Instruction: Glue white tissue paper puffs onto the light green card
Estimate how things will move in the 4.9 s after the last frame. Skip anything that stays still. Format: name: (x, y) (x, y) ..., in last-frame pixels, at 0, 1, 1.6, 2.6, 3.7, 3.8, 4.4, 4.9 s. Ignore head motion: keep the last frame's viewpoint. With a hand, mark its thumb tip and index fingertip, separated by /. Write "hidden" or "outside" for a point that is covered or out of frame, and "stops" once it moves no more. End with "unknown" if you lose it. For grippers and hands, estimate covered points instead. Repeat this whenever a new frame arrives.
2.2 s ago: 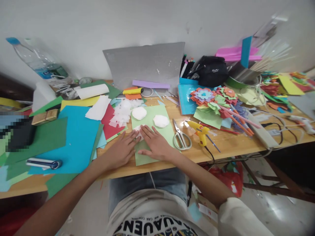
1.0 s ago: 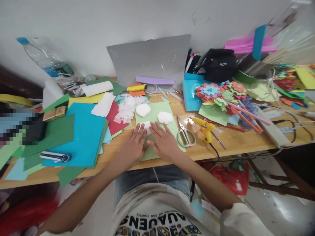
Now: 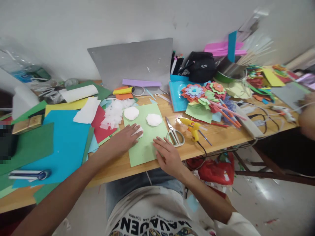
yellow hot glue gun: (191, 125) (192, 126) (197, 125) (188, 138) (208, 135) (213, 134) (175, 147) (173, 145)
white-handled scissors: (173, 132) (173, 132) (173, 132) (173, 132) (188, 131) stops
left hand: (137, 140)/(143, 133) (86, 110)/(77, 106) (113, 106)/(112, 98) (154, 159)/(156, 147) (190, 150)/(190, 140) (191, 150)/(192, 139) (160, 172)/(157, 158) (157, 170)/(160, 158)
right hand: (158, 152)/(151, 146) (186, 131)/(191, 133) (193, 128)/(193, 128) (185, 143)/(180, 141) (202, 139)/(198, 138) (205, 137)/(202, 136) (173, 152)/(178, 160) (170, 149)/(182, 159)

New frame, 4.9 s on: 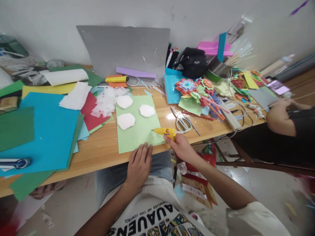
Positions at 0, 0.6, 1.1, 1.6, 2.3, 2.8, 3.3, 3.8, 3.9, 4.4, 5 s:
yellow hot glue gun: (166, 132) (164, 137) (171, 136) (166, 131) (170, 138) (163, 135) (170, 136) (166, 138) (169, 141) stops
right hand: (164, 136)/(174, 146) (162, 141)/(171, 150) (169, 141)/(173, 147) (164, 135)/(167, 141) (168, 143)/(170, 150) (161, 139)/(162, 143) (167, 141)/(172, 148) (165, 142)/(167, 147) (166, 145)/(169, 150) (168, 144)/(169, 149) (186, 140)/(169, 151)

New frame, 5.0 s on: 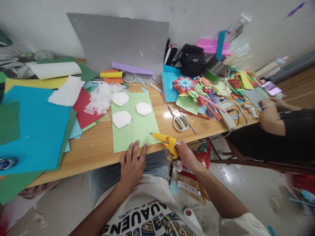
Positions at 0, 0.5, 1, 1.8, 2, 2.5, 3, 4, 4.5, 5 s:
yellow hot glue gun: (166, 141) (167, 141) (167, 138) (168, 143) (170, 140) (167, 131) (161, 130) (162, 143) (163, 139) (158, 136)
right hand: (182, 140)/(165, 150) (182, 141)/(166, 149) (182, 137)/(167, 147) (180, 143)/(169, 152) (183, 141)/(171, 151) (179, 129)/(167, 136) (170, 127)/(161, 137) (176, 142)/(162, 152) (159, 146)/(159, 145) (155, 140)/(154, 142)

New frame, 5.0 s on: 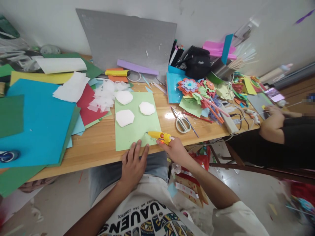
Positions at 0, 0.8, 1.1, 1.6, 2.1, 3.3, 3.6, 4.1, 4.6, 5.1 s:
yellow hot glue gun: (161, 136) (162, 132) (164, 132) (160, 138) (164, 143) (172, 142) (169, 142) (174, 140) (168, 136) (167, 134)
right hand: (157, 141)/(156, 142) (158, 137)/(156, 138) (159, 135)/(159, 139) (156, 143)/(160, 149) (160, 147)/(164, 153) (169, 147)/(169, 151) (166, 147)/(165, 148) (169, 144)/(170, 149) (164, 139)/(164, 143) (163, 138)/(163, 140)

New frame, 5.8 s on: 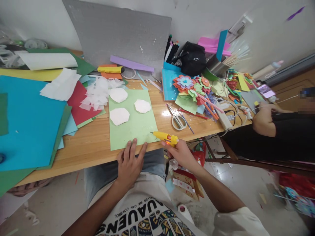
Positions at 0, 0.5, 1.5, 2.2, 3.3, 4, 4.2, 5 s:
yellow hot glue gun: (167, 138) (167, 136) (166, 134) (165, 139) (161, 134) (162, 133) (163, 131) (164, 130)
right hand: (162, 143)/(166, 148) (161, 141)/(165, 145) (161, 139)/(165, 146) (160, 144)/(163, 149) (157, 138)/(161, 146) (157, 138)/(160, 144) (158, 134)/(161, 142) (159, 133)/(161, 139)

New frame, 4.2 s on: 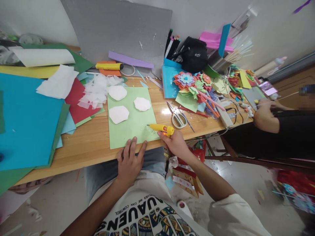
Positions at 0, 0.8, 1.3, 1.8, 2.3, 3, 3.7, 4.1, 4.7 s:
yellow hot glue gun: (163, 129) (164, 128) (163, 124) (164, 125) (165, 128) (166, 130) (168, 117) (177, 117) (174, 118)
left hand: (141, 154)/(146, 142) (143, 154)/(146, 141) (147, 150)/(146, 135) (145, 149)/(145, 134) (144, 150)/(145, 135) (144, 149)/(145, 135) (144, 150)/(145, 135) (144, 150)/(146, 135) (144, 152)/(141, 135)
right hand: (158, 133)/(161, 141) (159, 132)/(161, 137) (158, 128)/(161, 134) (159, 129)/(161, 134) (161, 131)/(164, 137) (161, 134)/(164, 141) (163, 120)/(166, 126) (172, 119)/(171, 121) (165, 124)/(175, 120)

